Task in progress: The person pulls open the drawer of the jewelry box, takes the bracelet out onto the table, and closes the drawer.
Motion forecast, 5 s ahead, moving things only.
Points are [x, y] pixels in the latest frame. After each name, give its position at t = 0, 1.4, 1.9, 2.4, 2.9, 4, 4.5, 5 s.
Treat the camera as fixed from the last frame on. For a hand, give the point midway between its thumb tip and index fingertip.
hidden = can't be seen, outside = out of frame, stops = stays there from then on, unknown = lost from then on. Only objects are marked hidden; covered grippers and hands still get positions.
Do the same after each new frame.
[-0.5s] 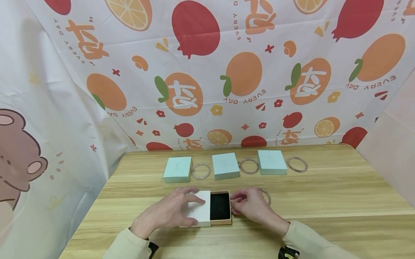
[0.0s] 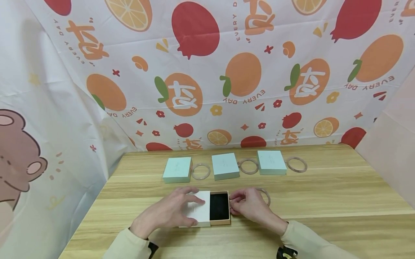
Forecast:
right hand: [219, 204] [213, 204] [211, 205] [210, 205] [207, 205] [201, 206] stops

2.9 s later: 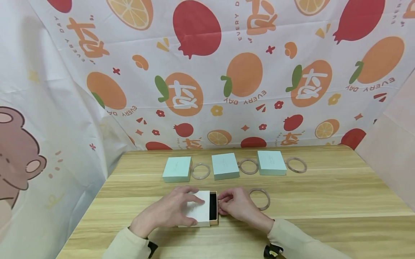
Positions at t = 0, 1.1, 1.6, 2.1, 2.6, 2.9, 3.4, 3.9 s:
white jewelry box with drawer: [195, 209] [196, 209] [195, 209] [195, 209] [210, 205] [219, 202] [226, 200] hidden
left hand: [189, 215] [188, 216] [189, 215] [189, 215] [203, 212] [212, 208] [220, 207] unknown
right hand: [207, 205] [201, 206] [200, 206] [202, 206] [236, 201] [252, 202] [263, 201] unknown

